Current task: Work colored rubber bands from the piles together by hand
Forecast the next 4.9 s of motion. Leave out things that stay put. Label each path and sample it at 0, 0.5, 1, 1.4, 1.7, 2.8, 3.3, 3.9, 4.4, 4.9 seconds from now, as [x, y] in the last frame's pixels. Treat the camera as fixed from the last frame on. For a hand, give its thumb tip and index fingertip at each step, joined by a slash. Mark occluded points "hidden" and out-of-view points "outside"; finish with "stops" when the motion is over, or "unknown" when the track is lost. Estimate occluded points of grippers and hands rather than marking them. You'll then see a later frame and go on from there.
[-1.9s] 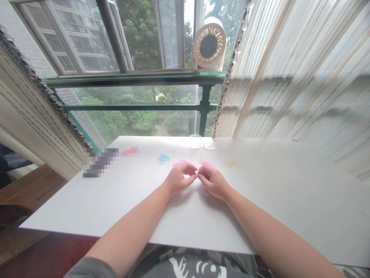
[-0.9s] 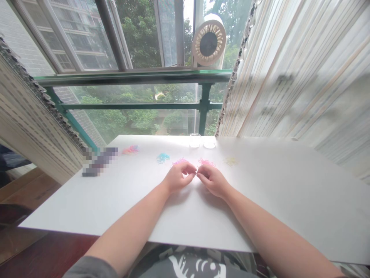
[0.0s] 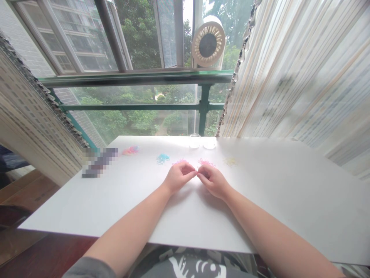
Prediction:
left hand: [197, 174]/[195, 173] [197, 174]/[196, 174] [197, 175]/[197, 174] [198, 175]/[195, 175] [197, 175]/[192, 175] [196, 177]/[191, 177] [197, 176]/[191, 176] [197, 176]/[194, 175] [196, 176]/[195, 177] [189, 172]/[190, 174]

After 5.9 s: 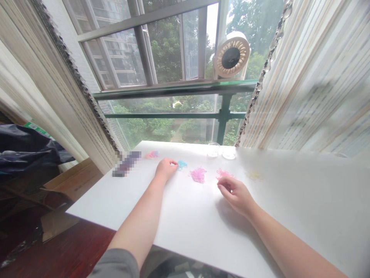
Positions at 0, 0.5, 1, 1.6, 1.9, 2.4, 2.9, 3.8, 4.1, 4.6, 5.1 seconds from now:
small pink rubber band: hidden hidden hidden hidden hidden [159, 163] [162, 165] [160, 163] [185, 163] [217, 177] [219, 177]
left hand: [177, 166]/[177, 166] [162, 160]/[164, 159] [155, 165]/[155, 161] [157, 165]/[157, 160] [156, 165]/[158, 161] [158, 165]/[159, 163] [160, 165]/[159, 164] [159, 163]/[159, 164] [183, 164]/[184, 166] [217, 177]/[218, 180] [217, 179]/[218, 180]

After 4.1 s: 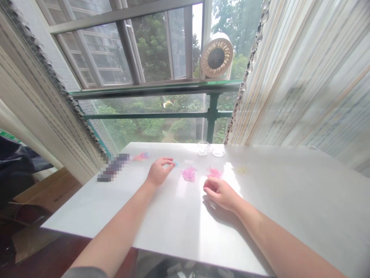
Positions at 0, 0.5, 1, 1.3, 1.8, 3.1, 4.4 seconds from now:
small pink rubber band: [175, 164] [207, 175] [208, 176] [208, 176] [208, 176] [208, 178] [207, 179]
left hand: [173, 164]/[174, 166] [206, 175]/[208, 178] [206, 178]/[208, 179] [205, 178]/[207, 178] [205, 179]/[207, 178] [206, 180]/[206, 180] [204, 181]/[206, 182]
right hand: [207, 189]/[207, 192] [209, 180]/[208, 183] [210, 181]/[209, 184] [211, 181]/[210, 183] [213, 181]/[211, 182] [211, 180]/[209, 183] [210, 181]/[209, 184]

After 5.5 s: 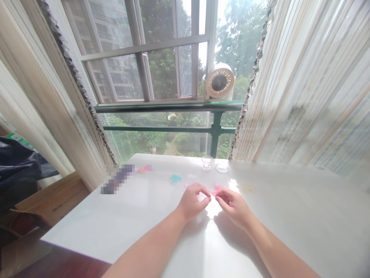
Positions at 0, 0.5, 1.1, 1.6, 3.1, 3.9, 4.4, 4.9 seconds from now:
small pink rubber band: [212, 195] [214, 195] [231, 189] [229, 190] hidden hidden hidden hidden
left hand: [209, 198]/[210, 199] [209, 199]/[210, 199] [208, 198]/[209, 198] [209, 198]/[210, 198] [209, 198]/[209, 198] [210, 198]/[210, 199] [194, 191]/[195, 190] [157, 179]/[150, 173]
right hand: [217, 198]/[215, 200] [220, 197]/[217, 199] [235, 191]/[232, 193] [233, 193]/[230, 195] [237, 193]/[228, 188] [235, 193]/[227, 179] [217, 202]/[226, 209] [213, 209]/[223, 214]

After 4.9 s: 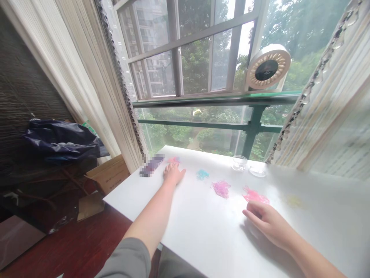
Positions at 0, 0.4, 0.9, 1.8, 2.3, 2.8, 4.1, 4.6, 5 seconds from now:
small yellow rubber band: hidden hidden hidden [186, 169] [205, 176] [248, 198] [245, 207] [247, 206] [246, 204]
left hand: [184, 171]/[178, 165] [184, 173]/[178, 167] [183, 169]/[183, 166] [187, 169]/[185, 168] [205, 177]/[205, 176] [250, 200]/[252, 198] [244, 205]/[242, 208] [245, 208]/[245, 209] [242, 202]/[242, 205]
right hand: [245, 212]/[257, 221] [245, 213]/[257, 222] [245, 212]/[256, 222] [245, 212]/[255, 221] [245, 211]/[250, 217] [248, 205]/[247, 206] [250, 211]/[253, 217] [251, 208]/[252, 213] [251, 208]/[251, 210]

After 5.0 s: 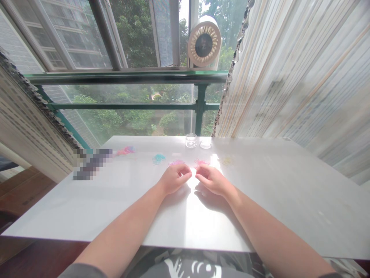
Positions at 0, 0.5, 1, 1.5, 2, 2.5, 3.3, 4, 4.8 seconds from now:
small yellow rubber band: [194, 175] [194, 174] [194, 173] [194, 175] [194, 173] [195, 176] [198, 172] [199, 172] [230, 159]
left hand: [191, 175]/[191, 177] [191, 175]/[192, 177] [191, 175]/[192, 175] [191, 175]/[192, 177] [190, 173]/[192, 176] [193, 177]/[193, 178] [192, 182]/[194, 177] [192, 182]/[192, 182] [190, 179]/[191, 181]
right hand: [198, 176]/[198, 178] [198, 177]/[196, 178] [199, 175]/[198, 177] [198, 176]/[199, 179] [199, 176]/[200, 178] [199, 177]/[199, 180] [201, 175]/[200, 177] [200, 174]/[201, 177] [233, 159]/[231, 160]

